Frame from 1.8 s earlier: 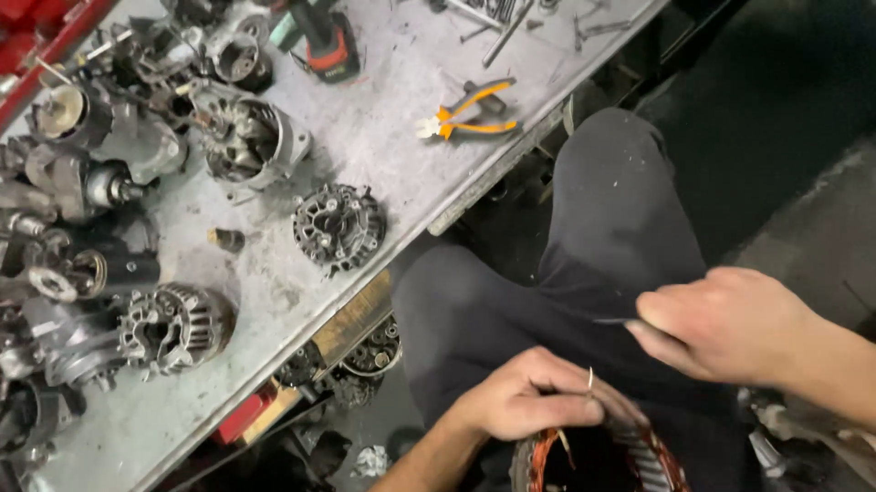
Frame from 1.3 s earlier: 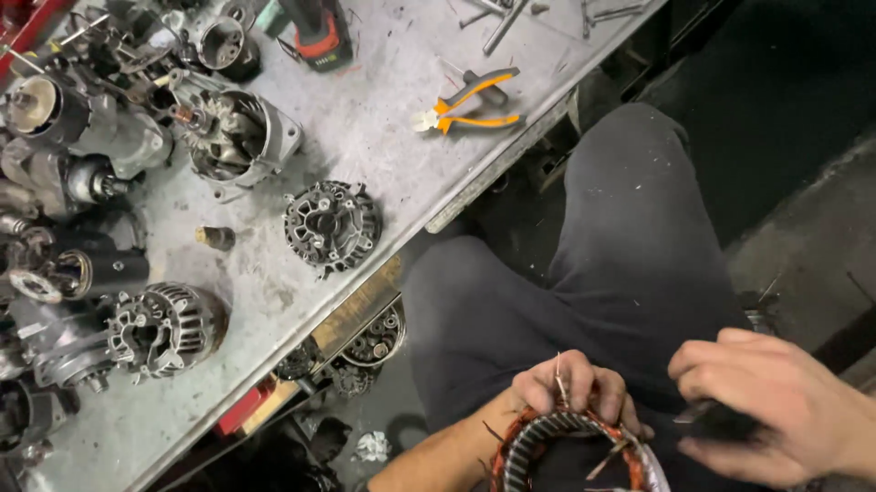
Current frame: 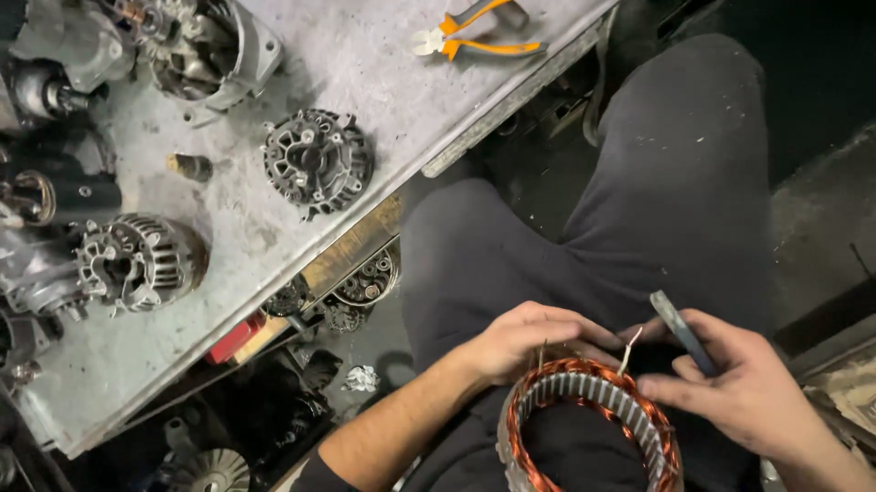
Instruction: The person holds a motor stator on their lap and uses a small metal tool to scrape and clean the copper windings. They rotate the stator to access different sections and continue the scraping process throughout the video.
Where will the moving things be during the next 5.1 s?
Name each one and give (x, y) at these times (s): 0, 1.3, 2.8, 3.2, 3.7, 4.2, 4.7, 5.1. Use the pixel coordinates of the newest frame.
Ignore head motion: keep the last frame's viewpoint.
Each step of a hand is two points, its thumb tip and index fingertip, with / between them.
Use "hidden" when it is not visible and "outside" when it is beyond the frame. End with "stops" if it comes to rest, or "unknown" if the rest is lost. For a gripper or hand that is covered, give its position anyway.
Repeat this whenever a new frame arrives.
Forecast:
ring-shaped stator with copper windings: (589, 440) (582, 459) (568, 430) (571, 431) (567, 431) (575, 451) (582, 460) (585, 463)
small dark metal scraping knife: (684, 335) hidden (752, 88) (752, 115) (678, 98) (611, 351) (626, 374) (630, 363)
left hand: (573, 327)/(605, 339) (593, 378)/(609, 380) (580, 371)/(594, 374) (582, 368)/(600, 375) (580, 363)/(604, 370) (588, 370)/(603, 382) (599, 395)/(607, 393) (604, 402)/(611, 396)
right hand: (654, 388)/(657, 347) (639, 353)/(668, 344) (660, 95)/(696, 69) (704, 110)/(705, 113) (640, 106)/(680, 54) (626, 362)/(631, 343) (634, 374)/(676, 372) (641, 347)/(683, 349)

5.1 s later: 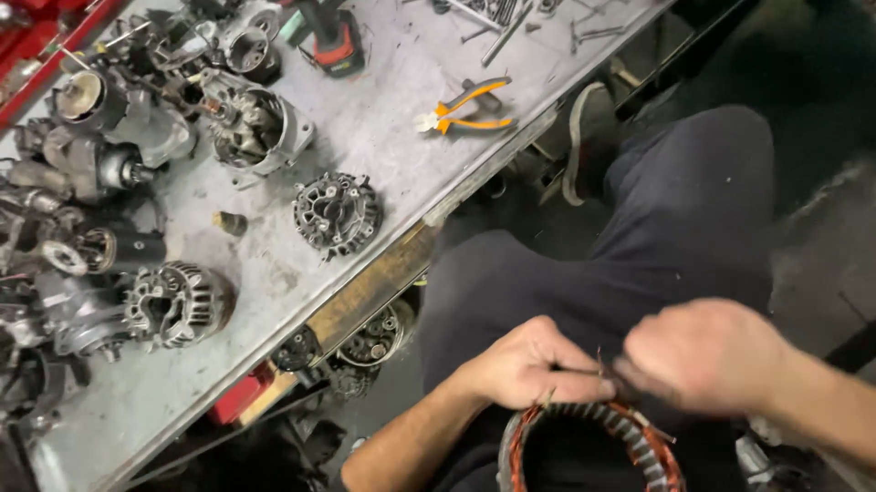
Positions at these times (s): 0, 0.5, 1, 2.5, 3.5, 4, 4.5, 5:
ring-shaped stator with copper windings: (589, 458) (586, 435) (579, 428) (584, 308) (655, 207) (670, 179) (679, 184) (692, 168)
small dark metal scraping knife: (620, 366) (640, 317) hidden hidden (738, 240) (762, 216) (791, 226) (723, 127)
right hand: (628, 352)/(663, 349) (635, 347)/(672, 343) (629, 351)/(657, 344) (691, 335)/(687, 311) (690, 255)/(728, 213) (709, 232)/(738, 183) (731, 249)/(758, 196) (728, 144)/(754, 140)

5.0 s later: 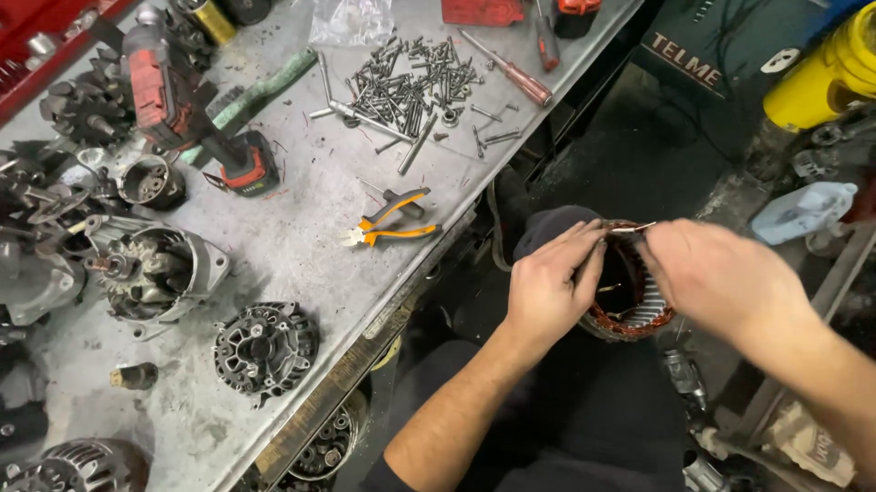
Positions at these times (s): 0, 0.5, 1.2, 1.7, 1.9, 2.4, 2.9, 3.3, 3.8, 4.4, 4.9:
ring-shaped stator with copper windings: (623, 280) (620, 279) (628, 284) (628, 286) (606, 275) (613, 308) (614, 316) (651, 334) (661, 328) (649, 324) (622, 312)
small dark metal scraping knife: (641, 238) (629, 211) (623, 223) (652, 258) (664, 274) (692, 296) (675, 262) (697, 263) (728, 257) (699, 258) hidden
left hand: (601, 246)/(603, 228) (592, 243)/(594, 223) (594, 245)/(597, 226) (593, 245)/(594, 227) (574, 261)/(581, 235) (619, 263)/(603, 250) (630, 288)/(620, 244) (661, 303)/(643, 278) (665, 294)/(656, 282) (663, 301)/(655, 296) (688, 318)/(674, 320)
right hand: (647, 254)/(668, 249) (627, 232)/(662, 240) (626, 234)/(657, 243) (632, 229)/(665, 239) (634, 272)/(660, 269) (674, 303)/(653, 298) (674, 263)/(658, 251) (667, 298)/(656, 261) (696, 270)/(700, 249) (690, 284)/(731, 308) (714, 310)/(759, 337)

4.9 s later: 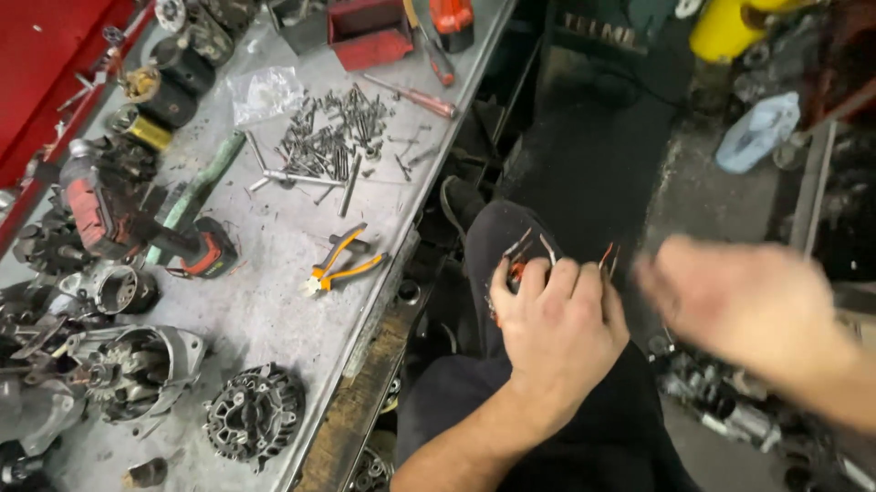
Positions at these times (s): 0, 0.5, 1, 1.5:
right hand: (648, 260)/(698, 274) (641, 255)/(690, 274) (634, 266)/(684, 288) (644, 261)/(689, 288)

